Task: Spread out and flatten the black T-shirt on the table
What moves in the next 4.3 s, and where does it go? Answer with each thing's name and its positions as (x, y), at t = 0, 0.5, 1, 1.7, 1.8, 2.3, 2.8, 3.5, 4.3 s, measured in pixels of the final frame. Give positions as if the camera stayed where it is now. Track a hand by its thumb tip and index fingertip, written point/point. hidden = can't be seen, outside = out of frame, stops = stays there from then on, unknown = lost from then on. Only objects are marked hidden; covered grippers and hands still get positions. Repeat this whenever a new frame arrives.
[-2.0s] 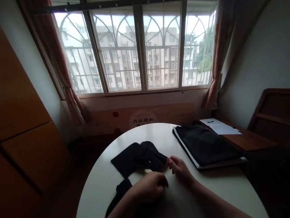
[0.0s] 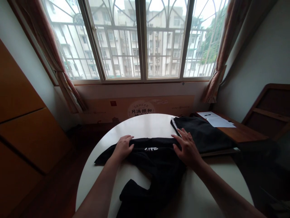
black T-shirt: (156, 170) (155, 172) (154, 181) (156, 186) (155, 187) (156, 189) (156, 194) (155, 190) (157, 183)
left hand: (132, 144)/(134, 137) (142, 164)/(152, 163) (146, 172)/(152, 174) (135, 154)/(140, 154) (138, 160)/(140, 160) (139, 157)/(141, 155) (136, 158)/(139, 157) (136, 148)/(144, 144) (137, 146)/(142, 142)
right hand: (175, 145)/(171, 136) (170, 170)/(158, 166) (176, 188)/(169, 191) (170, 159)/(168, 158) (169, 160)/(170, 162) (170, 158)/(164, 143) (175, 167)/(164, 163) unknown

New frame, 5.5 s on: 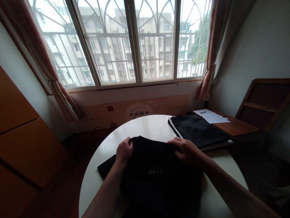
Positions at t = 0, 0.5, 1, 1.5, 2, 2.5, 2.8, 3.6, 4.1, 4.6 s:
black T-shirt: (158, 178) (157, 177) (157, 177) (158, 176) (158, 177) (157, 178) (158, 179) (156, 184) (157, 177) (149, 151)
left hand: (132, 141)/(133, 143) (132, 142)/(135, 141) (131, 144)/(134, 144) (134, 138)/(135, 139) (135, 138)/(135, 142) (138, 142)/(137, 148) (139, 144)/(139, 149) (139, 149)/(139, 150) (132, 139)/(132, 142) (131, 121)/(130, 123)
right hand: (177, 151)/(166, 145) (172, 141)/(170, 142) (173, 140)/(172, 142) (176, 138)/(174, 139) (173, 139)/(175, 146) (171, 140)/(173, 146) (171, 144)/(172, 148) (167, 155)/(166, 156) (165, 139)/(166, 139) (153, 120)/(154, 120)

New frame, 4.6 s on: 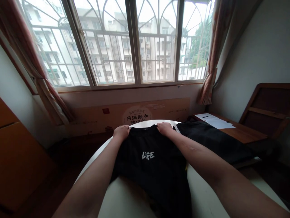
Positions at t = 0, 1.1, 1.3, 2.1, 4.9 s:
black T-shirt: (153, 167) (157, 197) (158, 199) outside (152, 191)
left hand: (130, 128)/(128, 131) (150, 198)/(166, 195) (155, 208)/(167, 208) outside (94, 158)/(88, 162)
right hand: (156, 127)/(158, 128) outside outside outside unknown

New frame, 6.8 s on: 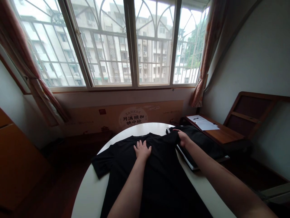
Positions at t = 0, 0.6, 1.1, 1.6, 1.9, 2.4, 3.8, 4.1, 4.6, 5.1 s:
left hand: (150, 147)/(145, 141) (172, 162)/(172, 152) (171, 159)/(169, 151) (171, 160)/(169, 151) (171, 160)/(169, 151) (171, 160)/(169, 151) (172, 162)/(173, 153) (172, 162)/(173, 154) (175, 166)/(177, 158) (175, 166)/(177, 158)
right hand: (174, 133)/(171, 131) (180, 138)/(176, 136) (176, 145)/(174, 143) (176, 127)/(174, 132) (174, 131)/(174, 131) (177, 146)/(175, 147) (178, 129)/(178, 131) (178, 132)/(179, 131) (167, 129)/(164, 129) (158, 135)/(159, 132)

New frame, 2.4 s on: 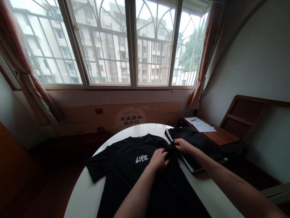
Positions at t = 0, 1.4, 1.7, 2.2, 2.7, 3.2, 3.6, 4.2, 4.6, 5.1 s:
left hand: (170, 162)/(168, 153) (171, 165)/(172, 155) (171, 165)/(172, 156) (174, 168)/(177, 160) (174, 168)/(176, 160) (172, 161)/(170, 152) stops
right hand: (176, 147)/(174, 148) (177, 130)/(177, 132) (178, 133)/(178, 133) (166, 130)/(163, 130) (156, 136)/(158, 133) (172, 127)/(171, 127) (182, 139)/(175, 134) (173, 133)/(176, 136) (175, 132)/(176, 132) (177, 151)/(175, 140)

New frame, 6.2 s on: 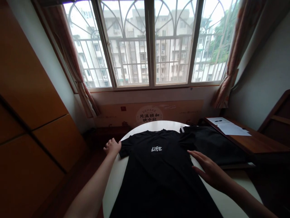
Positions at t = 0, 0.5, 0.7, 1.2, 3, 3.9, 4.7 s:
black T-shirt: (159, 173) (157, 172) (156, 171) (154, 167) (156, 160) stops
right hand: (193, 166)/(187, 151) (141, 175)/(138, 160) (137, 181)/(136, 165) (134, 155)/(133, 149) unknown

